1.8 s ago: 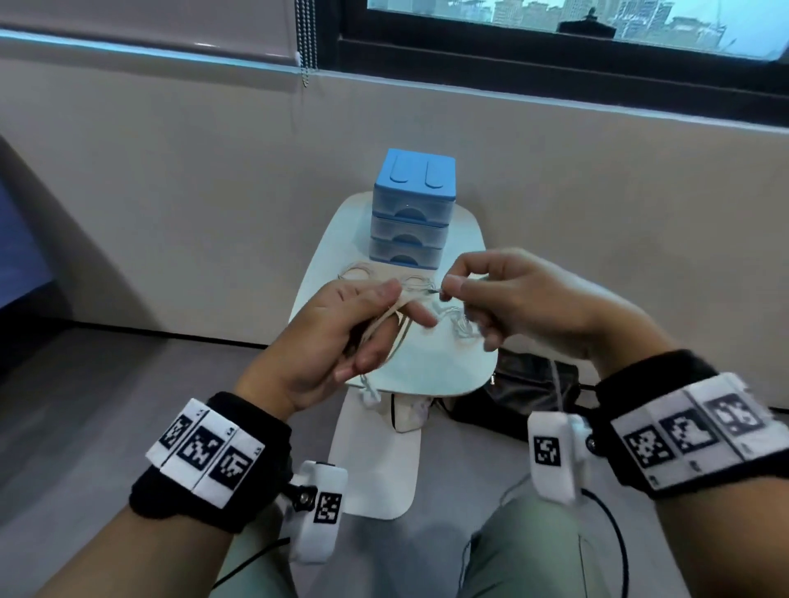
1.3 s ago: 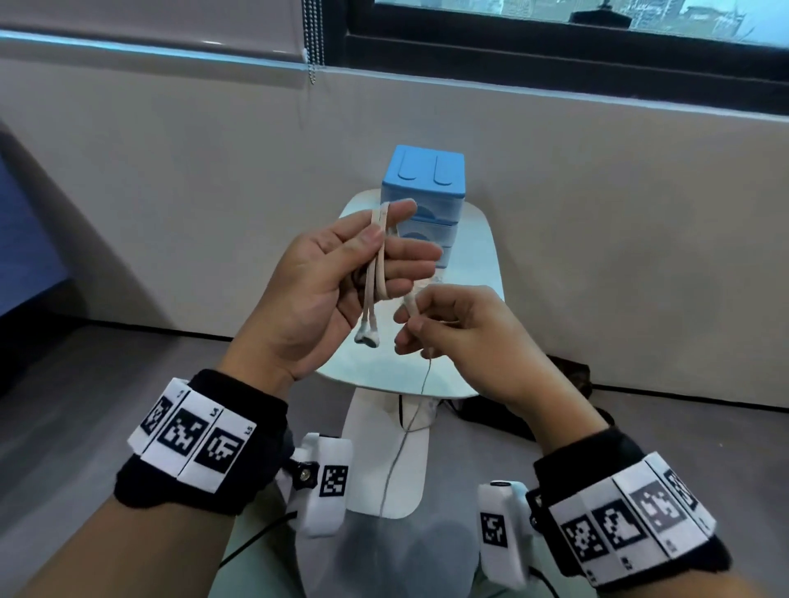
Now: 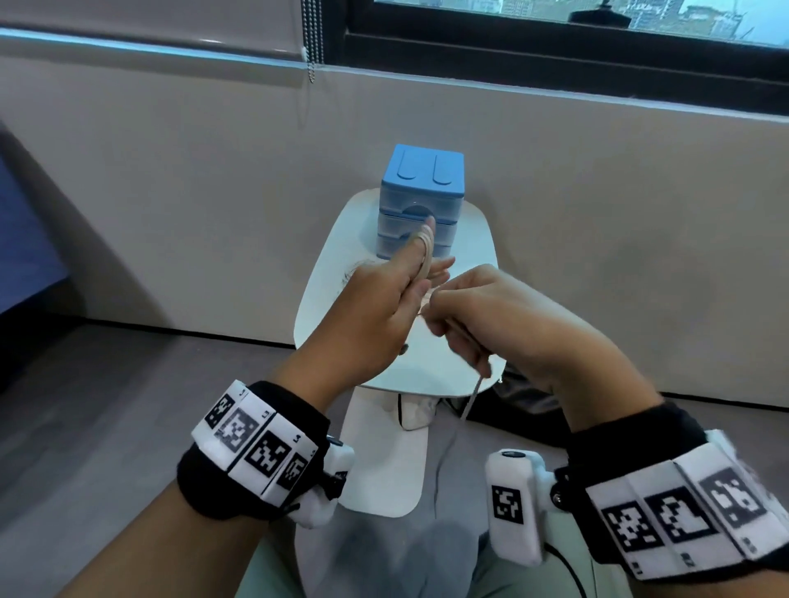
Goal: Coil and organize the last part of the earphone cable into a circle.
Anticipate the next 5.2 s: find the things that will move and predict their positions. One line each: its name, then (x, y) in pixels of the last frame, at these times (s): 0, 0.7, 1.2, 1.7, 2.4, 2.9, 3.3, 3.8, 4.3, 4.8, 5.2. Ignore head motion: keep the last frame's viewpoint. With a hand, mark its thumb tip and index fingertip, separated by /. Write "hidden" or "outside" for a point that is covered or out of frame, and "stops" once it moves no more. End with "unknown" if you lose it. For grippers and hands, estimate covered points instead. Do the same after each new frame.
white earphones with inline remote: (424, 259) (395, 253) (404, 241) (422, 256) (419, 268) (407, 255) (410, 258) (432, 280) (448, 258) (431, 251) (434, 248)
left hand: (426, 281)/(441, 228) (399, 233)/(429, 230) (404, 196)/(430, 176) (414, 218)/(460, 235) (426, 229)/(459, 281) (392, 210)/(442, 208) (415, 207)/(409, 231) (425, 236)/(432, 240) (439, 213)/(447, 218) (433, 211)/(434, 222) (427, 212)/(426, 221)
right hand: (433, 309)/(441, 330) (412, 321)/(426, 348) (419, 306)/(430, 338) (482, 226)/(490, 260) (448, 203)/(456, 219) (437, 220)/(432, 244) (431, 223)/(448, 257) (458, 231)/(462, 263) (448, 235)/(438, 234) (444, 238)/(450, 199) (474, 232)/(447, 212)

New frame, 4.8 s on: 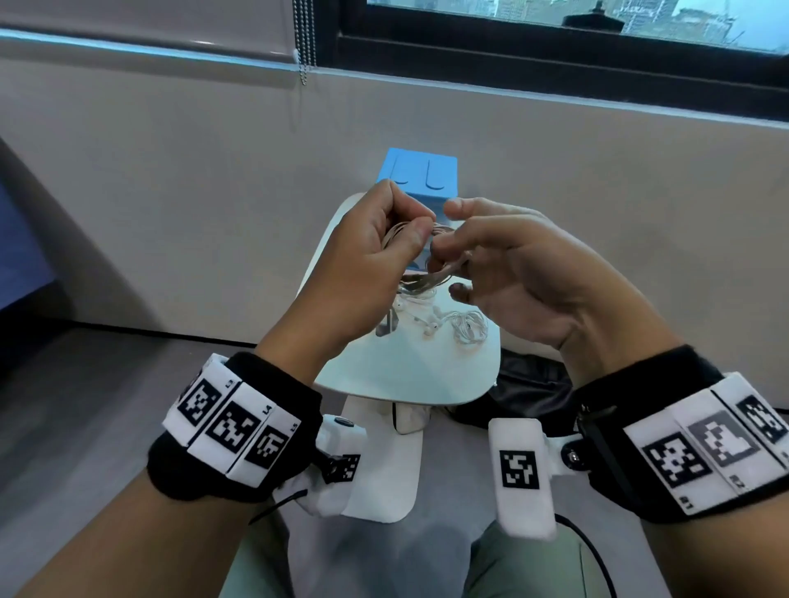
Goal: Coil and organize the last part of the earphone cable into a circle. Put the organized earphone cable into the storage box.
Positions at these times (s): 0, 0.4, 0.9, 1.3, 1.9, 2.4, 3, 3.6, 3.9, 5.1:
white earphones with inline remote: (422, 261) (426, 258) (438, 283) (423, 258) (424, 256) (445, 288) (411, 261) (400, 296) (396, 304) (383, 339)
left hand: (423, 221)/(425, 232) (417, 221)/(417, 231) (435, 239)/(439, 253) (425, 222)/(424, 235) (419, 225)/(426, 230) (449, 254)/(451, 269) (411, 224)/(414, 239) (399, 267)/(412, 262) (383, 272)/(394, 275) (380, 326)/(384, 318)
right hand: (435, 249)/(441, 209) (466, 242)/(437, 222) (455, 237)/(448, 239) (435, 254)/(436, 220) (436, 264)/(427, 224) (479, 251)/(475, 251) (431, 241)/(444, 210) (413, 300)/(400, 237) (424, 315)/(416, 251) (411, 320)/(415, 320)

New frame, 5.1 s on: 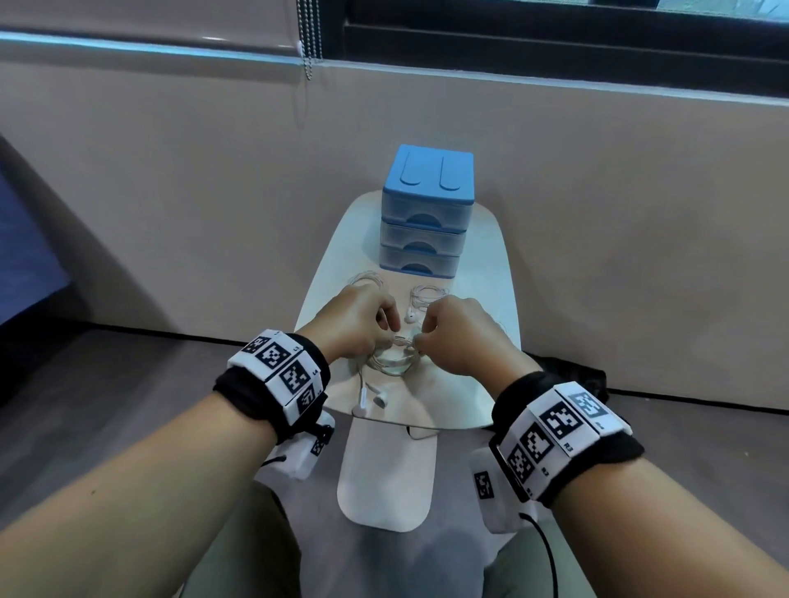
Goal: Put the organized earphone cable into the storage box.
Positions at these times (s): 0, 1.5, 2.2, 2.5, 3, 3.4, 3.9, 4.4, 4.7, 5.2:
white coiled earphones: (483, 342) (483, 342) (483, 342) (483, 342) (496, 340) (534, 245) (443, 194) (436, 149) (447, 235) (431, 251)
translucent plastic drawer: (425, 213) (427, 206) (432, 222) (431, 236) (435, 241) (432, 245) (426, 246) stops
left hand: (391, 339)/(395, 331) (431, 196)/(438, 216) (397, 202)/(407, 176) (388, 208)/(403, 176) (394, 207)/(405, 177) (394, 216)/(406, 176) (390, 219)/(405, 177) (388, 219)/(408, 181) (391, 220)/(406, 177) (389, 219)/(405, 175)
right hand: (424, 334)/(428, 333) (455, 193)/(443, 191) (457, 188)/(448, 190) (502, 207)/(481, 195) (510, 331)/(511, 329) (545, 226)/(545, 227) (461, 176)/(462, 179) (461, 132)/(460, 131) (463, 220)/(458, 213) (452, 226)/(438, 224)

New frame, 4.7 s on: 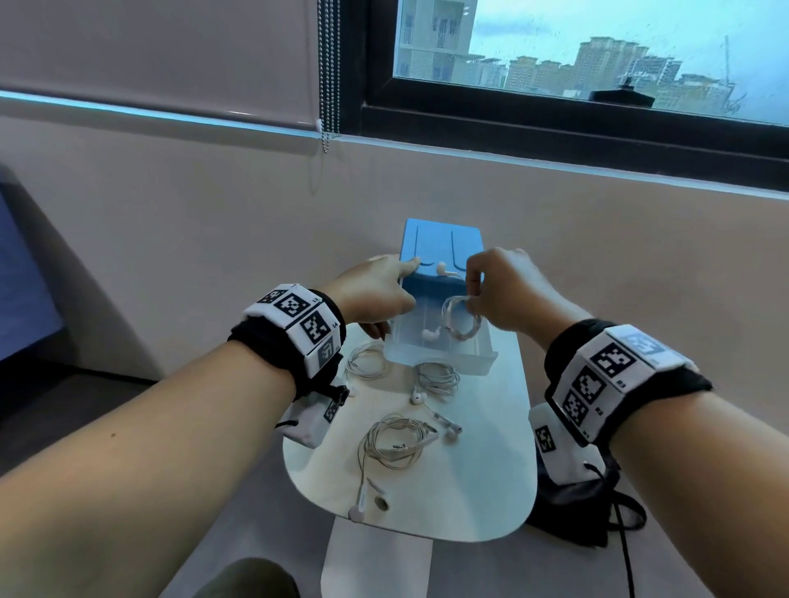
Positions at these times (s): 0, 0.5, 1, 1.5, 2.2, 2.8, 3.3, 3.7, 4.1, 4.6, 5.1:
white earphones with inline remote: (394, 441) (394, 441) (394, 441) (394, 441) (394, 441) (394, 441) (390, 443) (391, 427) (439, 302) (433, 307) (430, 340)
white coiled earphones: (459, 316) (441, 331) (443, 303) hidden hidden hidden hidden hidden hidden hidden hidden
translucent plastic drawer: (440, 339) (440, 340) (435, 324) (443, 290) stops
translucent plastic drawer: (433, 321) (433, 321) (433, 321) (433, 321) (435, 321) (434, 347) (431, 350) (428, 335) (432, 358) (433, 359) (424, 360)
left hand: (401, 299)/(418, 254) (399, 297)/(416, 252) (413, 276)/(417, 254) (408, 282)/(392, 264) (402, 295)/(406, 314) (393, 331)/(417, 254) (389, 332)/(414, 258) (387, 333)/(414, 256) (389, 335)/(416, 259) stops
right hand: (474, 300)/(470, 295) (463, 306)/(449, 304) (456, 324)/(455, 266) (461, 292)/(461, 259) (461, 290)/(459, 259) (458, 299)/(459, 268) (413, 410)/(397, 409) (410, 375)/(411, 395) (467, 285)/(461, 296) (457, 298)/(450, 297) (453, 321)/(454, 318)

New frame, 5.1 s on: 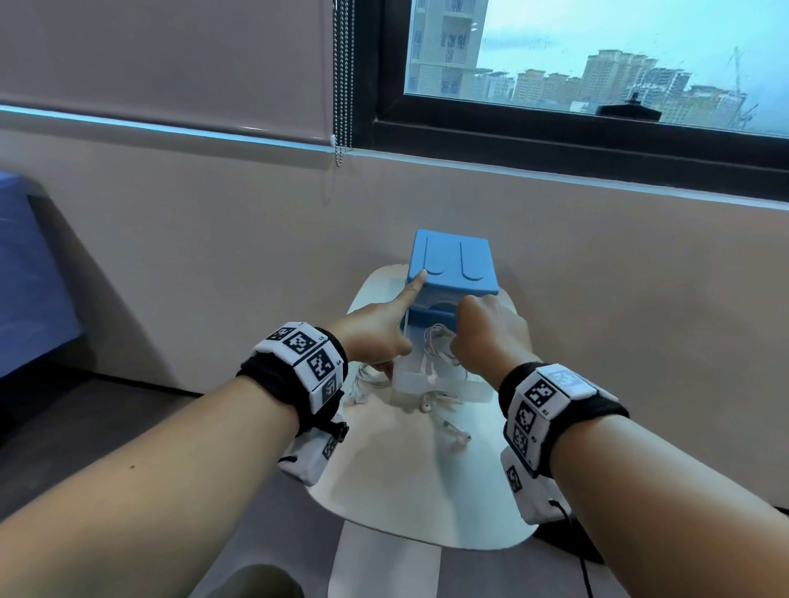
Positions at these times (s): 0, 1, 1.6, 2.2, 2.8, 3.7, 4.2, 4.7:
translucent plastic drawer: (434, 369) (433, 334) (422, 333) (424, 323) (428, 323) (435, 324) stops
left hand: (403, 346)/(425, 268) (416, 296)/(432, 271) (414, 292)/(433, 271) (413, 287)/(433, 270) (411, 288)/(433, 269) (425, 335)/(411, 322) (440, 341)/(441, 334) (419, 357)/(420, 352)
right hand: (462, 330)/(463, 327) (437, 341)/(432, 324) (419, 328)/(426, 343) (415, 330)/(408, 341) (404, 327)/(411, 344) (475, 318)/(473, 272) (478, 320)/(477, 271) (485, 319)/(477, 271)

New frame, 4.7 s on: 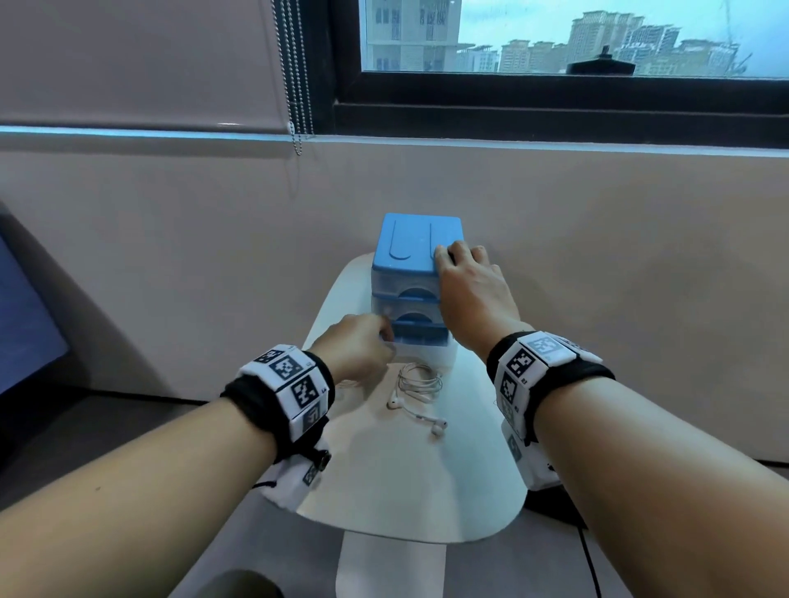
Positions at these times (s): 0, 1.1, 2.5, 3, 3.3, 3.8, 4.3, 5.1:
white coiled earphones: (419, 382) (414, 412) (406, 349) (401, 343) (390, 341) (385, 334) stops
white coiled earphones: (309, 364) (309, 364) (309, 364) (309, 364) (309, 364) (309, 364) (308, 398) (389, 337)
translucent plastic drawer: (417, 350) (404, 366) stops
left hand: (390, 346)/(392, 341) (375, 343)/(385, 251) (373, 359)/(385, 254) (375, 357)/(385, 254) (374, 357)/(387, 255) (367, 339)/(373, 254) (324, 371)/(324, 367) (394, 288)/(390, 280)
right hand: (457, 301)/(445, 251) (425, 379)/(445, 382) (434, 333)/(440, 329) (428, 341)/(418, 335) (411, 324)/(415, 327) (417, 333)/(421, 340) (421, 353)/(422, 365) (432, 295)/(435, 310)

